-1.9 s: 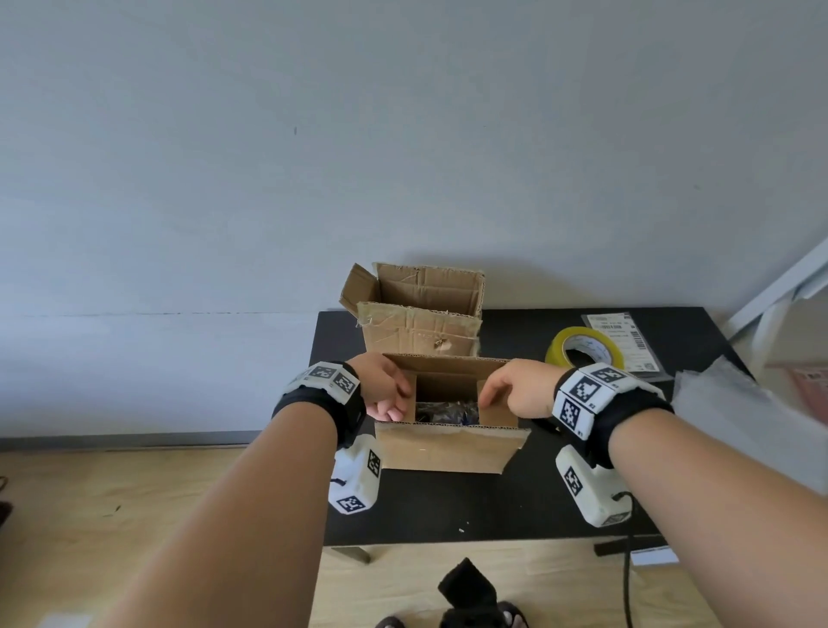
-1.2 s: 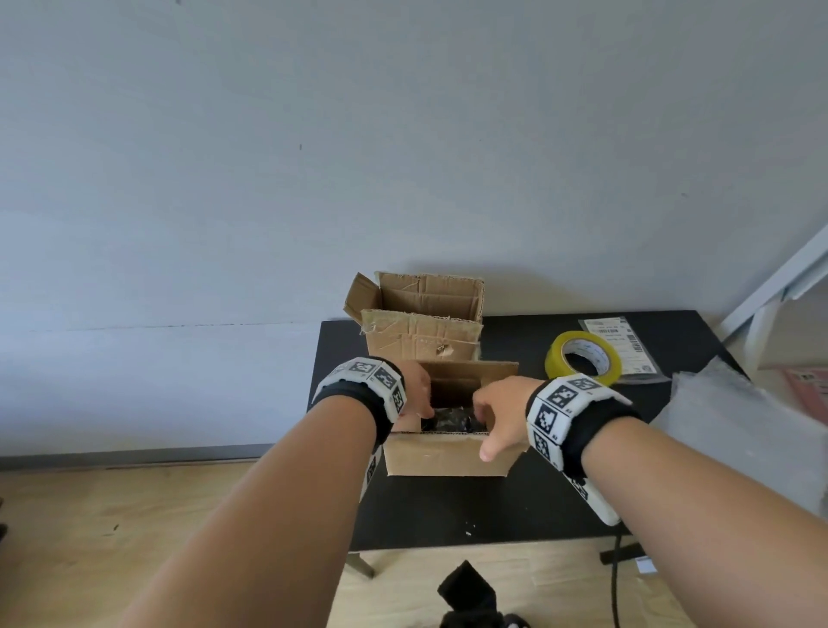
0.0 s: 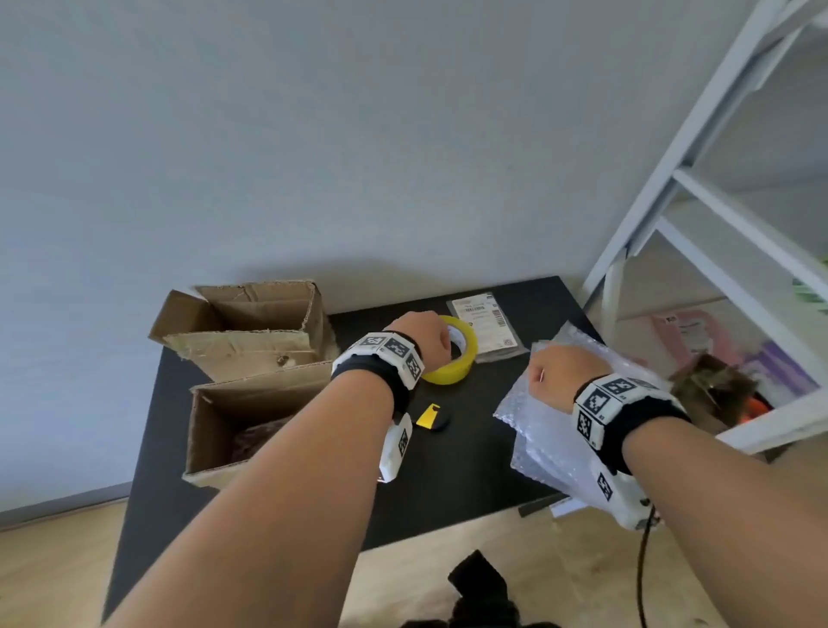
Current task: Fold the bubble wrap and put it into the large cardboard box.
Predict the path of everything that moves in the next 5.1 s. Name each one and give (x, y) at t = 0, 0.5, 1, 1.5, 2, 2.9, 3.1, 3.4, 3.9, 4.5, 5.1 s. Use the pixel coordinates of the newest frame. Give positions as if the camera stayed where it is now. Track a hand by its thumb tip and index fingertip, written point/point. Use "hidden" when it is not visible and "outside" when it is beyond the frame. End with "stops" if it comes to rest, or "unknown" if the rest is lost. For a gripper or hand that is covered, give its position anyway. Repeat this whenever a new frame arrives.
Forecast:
bubble wrap sheet: (582, 401) (587, 388) (536, 372) (375, 309) (234, 209) (212, 281) (209, 267) (215, 280) (175, 295) (251, 374) (265, 392)
left hand: (441, 349)/(440, 357) (452, 380)/(450, 389) (440, 344)/(442, 310) (354, 276)/(344, 263) (193, 215)/(183, 217) (166, 261)/(151, 254) (169, 269)/(170, 272) (155, 276)/(163, 277) (88, 269)/(130, 279) (238, 389)/(243, 370) (227, 398)/(234, 390)
right hand: (534, 376)/(536, 389) (512, 441)/(523, 406) (502, 332)/(503, 329) (395, 207)/(394, 219) (309, 208)/(362, 129) (307, 223)/(309, 229) (296, 217)/(310, 219) (279, 266)/(298, 259) (306, 257)/(281, 260) (301, 347)/(302, 333) (321, 390)/(319, 369)

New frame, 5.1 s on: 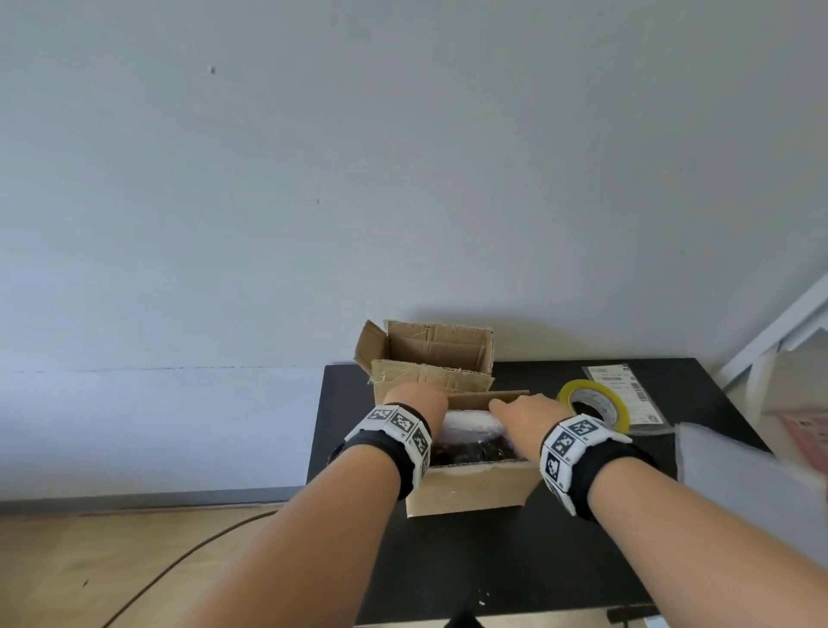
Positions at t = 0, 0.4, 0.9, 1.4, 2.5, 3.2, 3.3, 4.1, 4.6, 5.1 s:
bubble wrap sheet: (470, 427) (474, 427) (472, 430) (473, 442) (470, 447) (467, 447) (472, 448) (498, 454) (519, 458) (519, 458)
left hand: (423, 427)/(424, 420) (433, 420)/(445, 402) (424, 429)/(437, 405) (433, 482)/(428, 468) (458, 476)/(450, 466) (450, 492)/(447, 480) (458, 490)/(457, 472) (469, 460)/(453, 458) (509, 406)/(499, 383) (677, 430)/(676, 382)
right hand: (510, 434)/(502, 414) (503, 417)/(493, 411) (507, 426)/(490, 407) (510, 449)/(498, 435) (493, 469)/(479, 462) (490, 458)/(491, 462) (491, 465)/(489, 466) (497, 456)/(502, 461) (548, 420)/(552, 407) (716, 451)/(715, 399)

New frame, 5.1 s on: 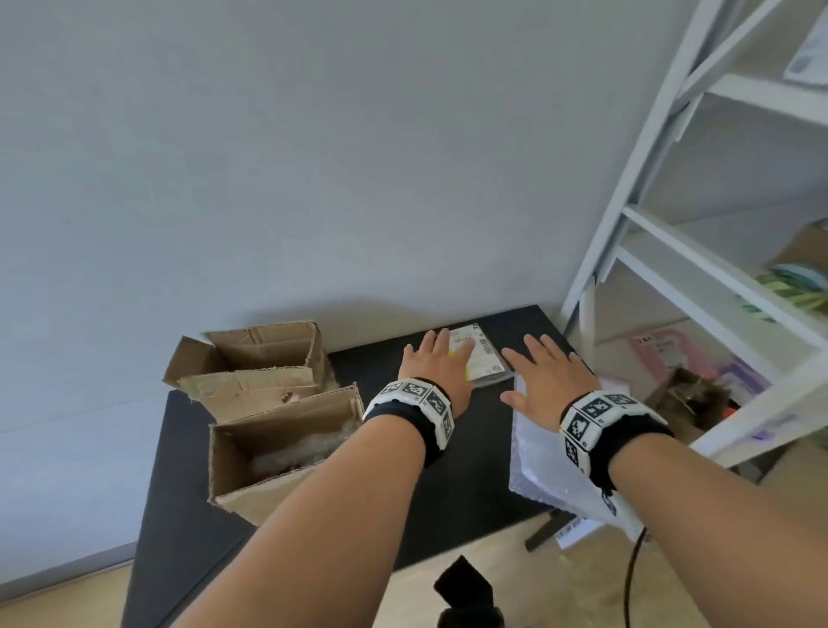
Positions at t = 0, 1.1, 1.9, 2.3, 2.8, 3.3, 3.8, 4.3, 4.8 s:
bubble wrap sheet: (563, 447) (577, 424) (530, 396) (467, 353) (342, 339) (283, 319) (276, 332) (280, 320) (254, 341)
left hand: (469, 379)/(470, 335) (532, 454)/(525, 418) (500, 365)/(486, 346) (444, 321)/(447, 298) (293, 326)/(278, 289) (239, 303)/(202, 309) (219, 324)/(216, 321) (224, 341)/(231, 335) (182, 328)/(199, 338)
right hand: (501, 389)/(504, 342) (553, 462)/(546, 424) (531, 373)/(529, 368) (461, 324)/(466, 318) (403, 315)/(387, 275) (343, 291)/(351, 276) (323, 335)/(330, 319) (335, 329)/(345, 320) (356, 322)/(345, 320)

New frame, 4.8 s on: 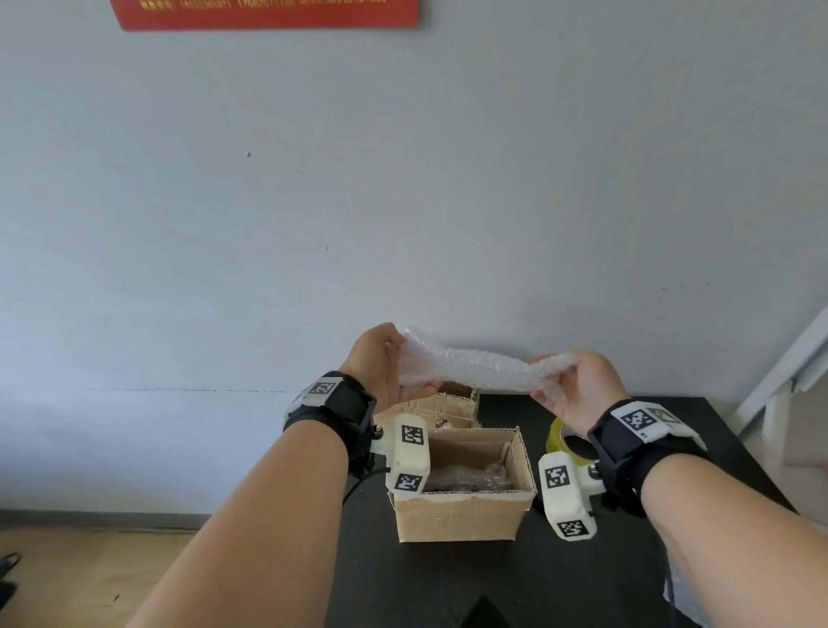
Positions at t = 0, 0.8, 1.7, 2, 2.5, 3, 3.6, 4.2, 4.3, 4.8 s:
large cardboard box: (462, 488) (462, 488) (453, 501) (453, 503) (457, 506) (456, 505) (465, 501) (457, 506) (457, 506) (466, 473)
bubble wrap sheet: (476, 366) (467, 467) (453, 496) (453, 502) (457, 515) (456, 511) (473, 512) (465, 505) (467, 502) (469, 496)
left hand: (414, 343)/(425, 354) (431, 473)/(436, 451) (431, 502)/(422, 505) (439, 516)/(427, 508) (438, 521)/(435, 497) (444, 518)/(430, 513) (443, 570)/(432, 526) (411, 547)/(417, 517) (416, 545)/(419, 521) (432, 519)/(439, 497)
right hand: (548, 370)/(543, 366) (500, 469)/(494, 455) (473, 500)/(483, 501) (476, 518)/(485, 513) (477, 530)/(475, 510) (471, 512)/(478, 507) (478, 512)/(485, 524) (447, 491)/(456, 493) (449, 487)/(455, 492) unknown

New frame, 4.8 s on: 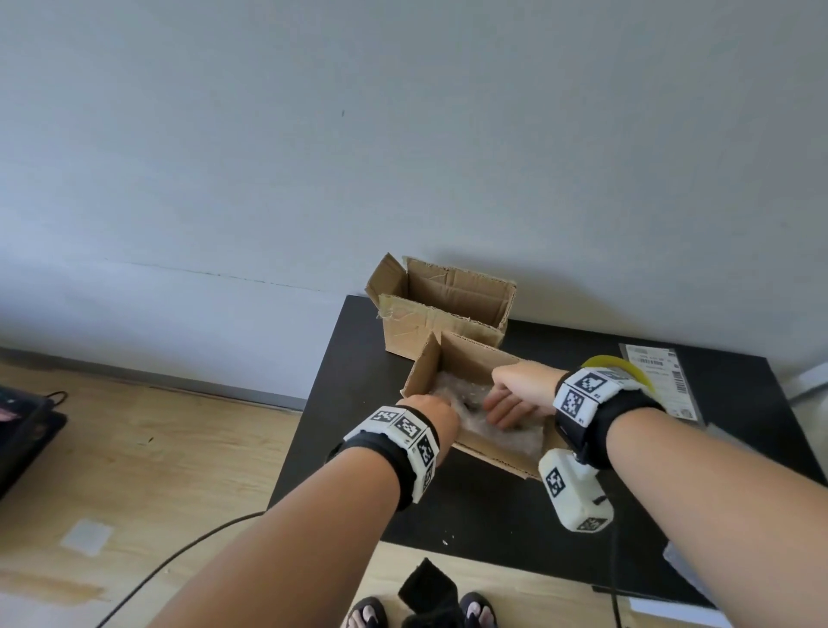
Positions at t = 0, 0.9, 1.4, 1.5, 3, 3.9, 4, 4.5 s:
large cardboard box: (479, 409) (469, 412) (477, 409) (477, 412) (497, 418) stops
bubble wrap sheet: (478, 437) (482, 424) (486, 422) (489, 429) (502, 417) (496, 426) stops
bubble wrap sheet: (731, 447) (731, 447) (731, 447) (731, 447) (731, 447) (731, 447) (731, 447) outside
left hand: (434, 451)/(444, 427) (436, 443)/(440, 431) (434, 456)/(437, 431) (436, 449)/(439, 431) (462, 457)/(444, 420) (668, 428)/(681, 382) (696, 448)/(705, 398) (712, 513)/(718, 473)

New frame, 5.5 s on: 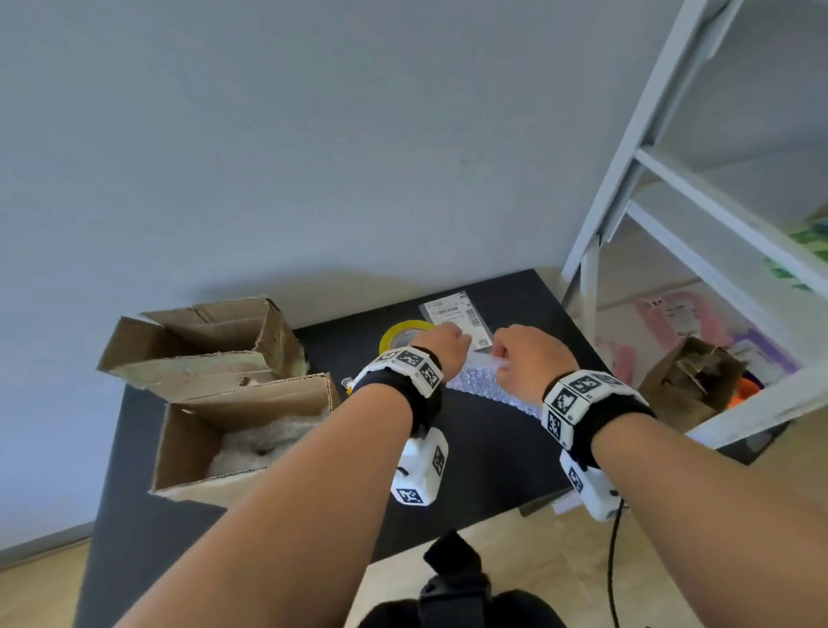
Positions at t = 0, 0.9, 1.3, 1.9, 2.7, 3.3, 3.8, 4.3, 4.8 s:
large cardboard box: (243, 440) (243, 440) (243, 440) (243, 440) (243, 440) (243, 440) (243, 440) (246, 457) (244, 449)
bubble wrap sheet: (489, 378) (333, 328) (261, 308) (203, 289) (246, 372) (260, 400) (264, 416) (263, 433) (260, 428)
left hand: (461, 338)/(456, 343) (307, 271)/(299, 246) (202, 276)/(173, 225) (129, 261)/(102, 284) (187, 341)/(186, 350) (216, 411)/(194, 403) (215, 409)/(206, 400) (201, 415)/(192, 404) (224, 437)/(241, 406)
right hand: (502, 364)/(494, 358) (357, 345)/(355, 242) (335, 282)/(318, 235) (290, 238)/(315, 244) (307, 374)/(309, 355) (323, 366)/(321, 371) (330, 393)/(336, 395) (315, 424)/(343, 402) (293, 429)/(286, 414)

